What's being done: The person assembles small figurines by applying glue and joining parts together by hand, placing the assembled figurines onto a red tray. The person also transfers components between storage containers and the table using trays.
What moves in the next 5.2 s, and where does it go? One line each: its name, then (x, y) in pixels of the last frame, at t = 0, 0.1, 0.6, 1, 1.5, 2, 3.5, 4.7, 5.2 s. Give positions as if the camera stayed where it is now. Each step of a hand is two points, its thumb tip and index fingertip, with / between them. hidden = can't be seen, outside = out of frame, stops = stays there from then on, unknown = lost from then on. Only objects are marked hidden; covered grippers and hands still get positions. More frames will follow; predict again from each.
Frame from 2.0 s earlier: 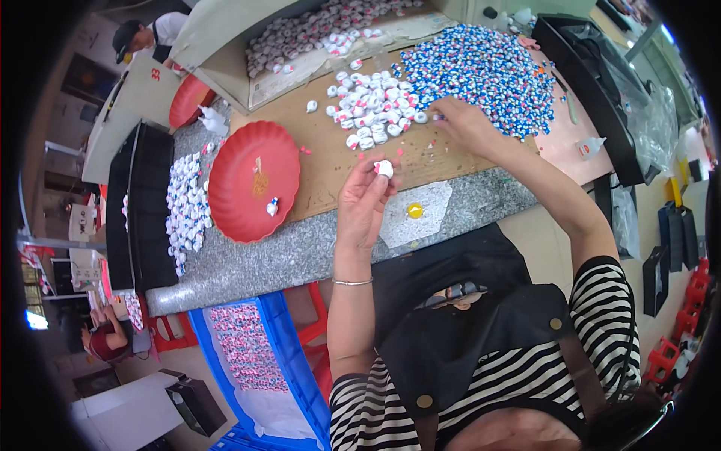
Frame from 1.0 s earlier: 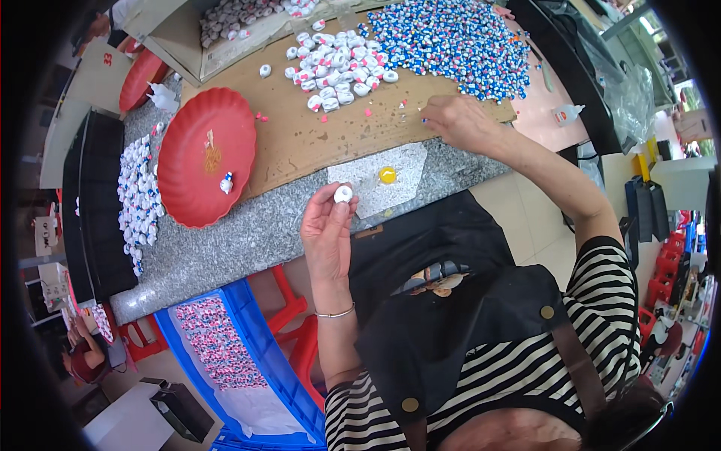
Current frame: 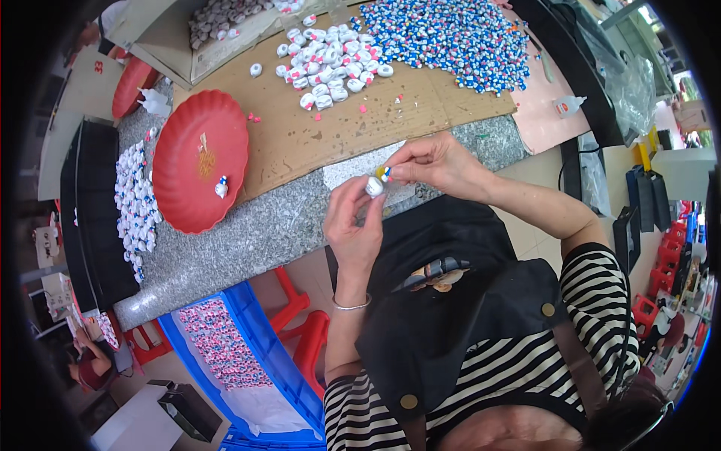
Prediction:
white figurine head: (374, 187) (383, 190) (348, 182) (193, 122) stops
blue figurine body: (385, 174) (389, 177) (361, 179) (201, 121) stops
white figurine head: hidden hidden hidden hidden hidden (342, 163) (382, 193) (185, 135) (185, 135)
blue figurine body: hidden hidden hidden hidden hidden hidden (387, 191) (191, 136) (191, 136)
white figurine head: hidden hidden hidden hidden hidden hidden hidden (309, 136) (325, 198)
blue figurine body: hidden hidden hidden hidden hidden hidden hidden (414, 135) (400, 153)
left hand: (378, 196)/(368, 177) (386, 197)/(380, 175) (344, 185)/(346, 168) (290, 132)/(283, 119) (391, 70)/(398, 58) (341, 176)/(336, 151) (384, 192)/(396, 177) (323, 140)/(313, 123) (337, 209)/(321, 187)
right hand: (396, 170)/(388, 165) (400, 179)/(390, 175) (390, 170)/(379, 161) (421, 72)/(417, 68) (424, 76)/(416, 72) (439, 107)/(438, 101) (404, 194)/(400, 186) (422, 139)/(417, 131) (404, 176)/(397, 173)

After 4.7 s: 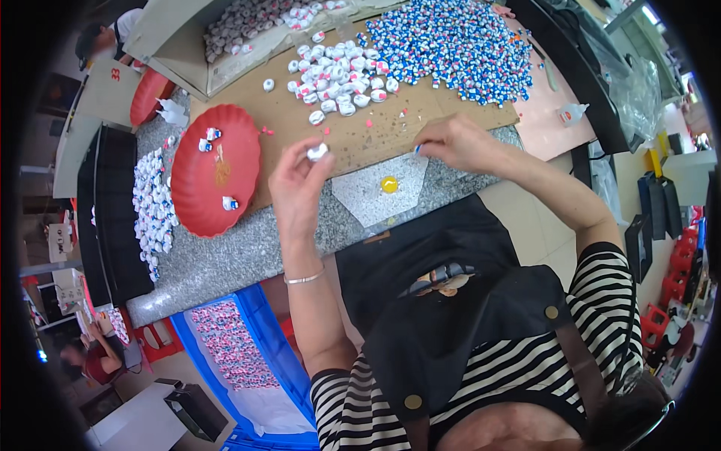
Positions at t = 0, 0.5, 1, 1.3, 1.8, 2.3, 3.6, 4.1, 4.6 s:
white figurine head: (318, 151) (334, 209) (383, 196) (390, 208) (311, 169) (243, 151) stops
blue figurine body: (418, 149) (404, 166) (389, 185) (398, 205) (316, 161) (251, 150) stops
red scalloped tray: (118, 326) (118, 326) (118, 326) (118, 326) (118, 326) (118, 326) (120, 320) (130, 338) (164, 386)
left hand: (330, 155)/(321, 139) (344, 220)/(329, 199) (388, 202)/(375, 186) (394, 214)/(401, 200) (306, 180)/(303, 162) (202, 210)/(189, 203) (127, 332)/(135, 330) (148, 354)/(151, 354) (190, 415)/(190, 410)
right hand: (425, 152)/(420, 145) (409, 188)/(402, 185) (397, 184)/(392, 183) (406, 211)/(399, 202) (379, 168)/(357, 139) (390, 113)/(374, 99) unknown

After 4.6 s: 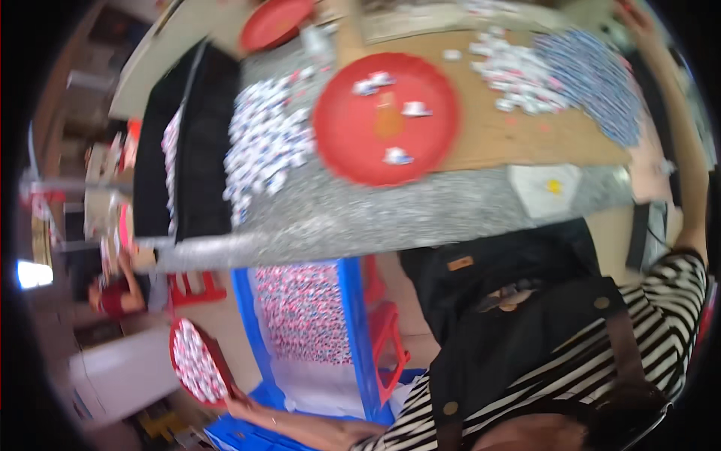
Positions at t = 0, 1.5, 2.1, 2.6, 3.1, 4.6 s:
red scalloped tray: (201, 363) (659, 92) (654, 94) (667, 99) (686, 132) (203, 335)
white and blue figurine: hidden hidden (672, 127) (689, 141) hidden (658, 144)
left hand: (224, 397)/(224, 391) (652, 73)/(647, 72) (653, 72)/(649, 72) (674, 78)/(669, 79) unknown

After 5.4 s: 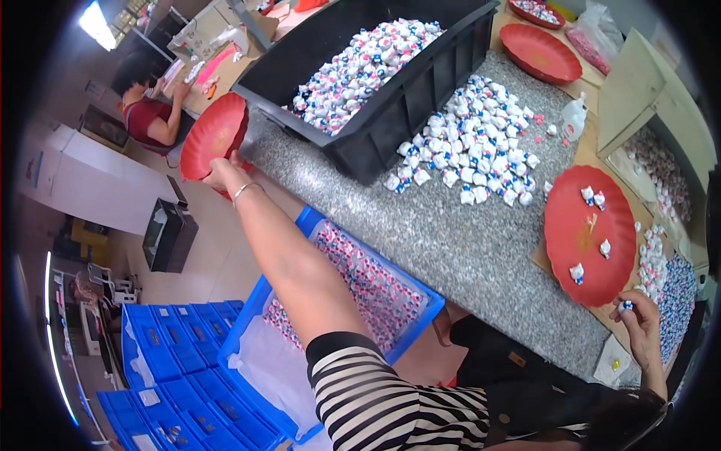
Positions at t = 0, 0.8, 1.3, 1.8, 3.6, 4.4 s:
red scalloped tray: (214, 136) (266, 134) stops
white and blue figurine: (625, 306) (635, 339) (633, 374) (611, 317) (580, 228) (580, 228)
left hand: (216, 162)/(205, 166) (317, 292)/(313, 268) (634, 387)/(642, 373) (623, 337)/(630, 323) (412, 392)/(412, 389) (621, 286)/(628, 273)
right hand: (624, 312)/(619, 300) (634, 348)/(641, 327) (638, 388)/(658, 382) (629, 390)/(634, 384) (649, 336)/(650, 331) (641, 344)/(646, 339)

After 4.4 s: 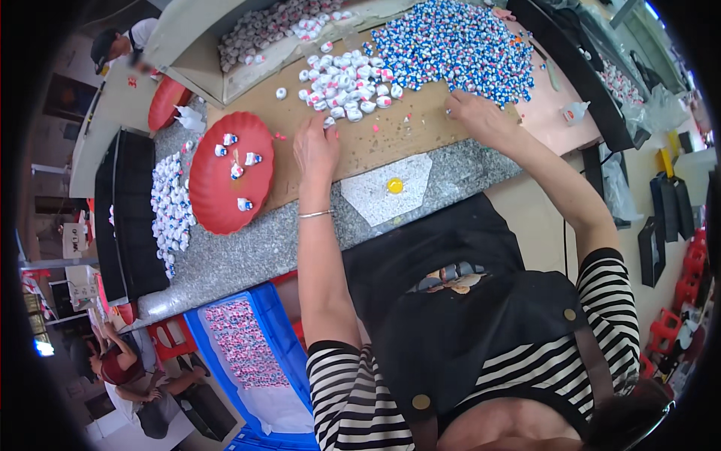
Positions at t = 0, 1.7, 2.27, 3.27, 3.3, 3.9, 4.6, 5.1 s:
white figurine head: (329, 122) (401, 196) (342, 188) (237, 176) stops
blue figurine body: (448, 112) (406, 186) (349, 182) (245, 175) stops
white figurine head: hidden hidden hidden (351, 136) (352, 143) (347, 209) (397, 194) (387, 194)
blue figurine body: hidden hidden hidden (441, 123) (441, 123) (425, 147) (401, 183) (396, 191)
left hand: (333, 130)/(325, 116) (401, 203)/(394, 183) (337, 193)/(337, 179) (348, 142)/(345, 129) (349, 152)/(349, 136) (354, 220)/(338, 198) (399, 204)/(390, 184) (384, 199)/(391, 184)
right hand: (456, 116)/(452, 107) (412, 188)/(406, 183) (412, 156)/(403, 149) (445, 128)/(439, 123) (447, 129)/(441, 123) (416, 186)/(404, 181) (408, 184)/(402, 183) (404, 197)/(396, 193)

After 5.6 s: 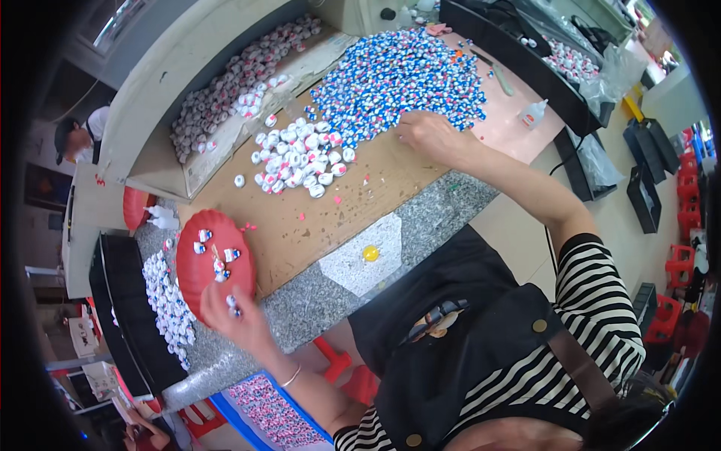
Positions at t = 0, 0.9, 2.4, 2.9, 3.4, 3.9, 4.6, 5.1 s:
white figurine head: hidden (332, 290) (379, 259) (337, 250) (349, 257) (334, 249) (238, 297) (231, 314)
blue figurine body: hidden (390, 198) (385, 257) (329, 245) (331, 242) (333, 239) (239, 291) (234, 307)
left hand: (229, 289)/(213, 282) (325, 290)/(325, 277) (377, 261)/(387, 244) (331, 254)/(331, 232) (359, 255)/(348, 236) (341, 253)/(327, 234) (240, 298)/(231, 291) (306, 182)/(301, 177)
right hand: (410, 140)/(408, 138) (397, 198)/(393, 191) (394, 257)/(387, 254) (419, 199)/(409, 190) (349, 240)/(330, 232) (373, 251)/(349, 246) (435, 149)/(421, 140) (419, 166)/(407, 162)

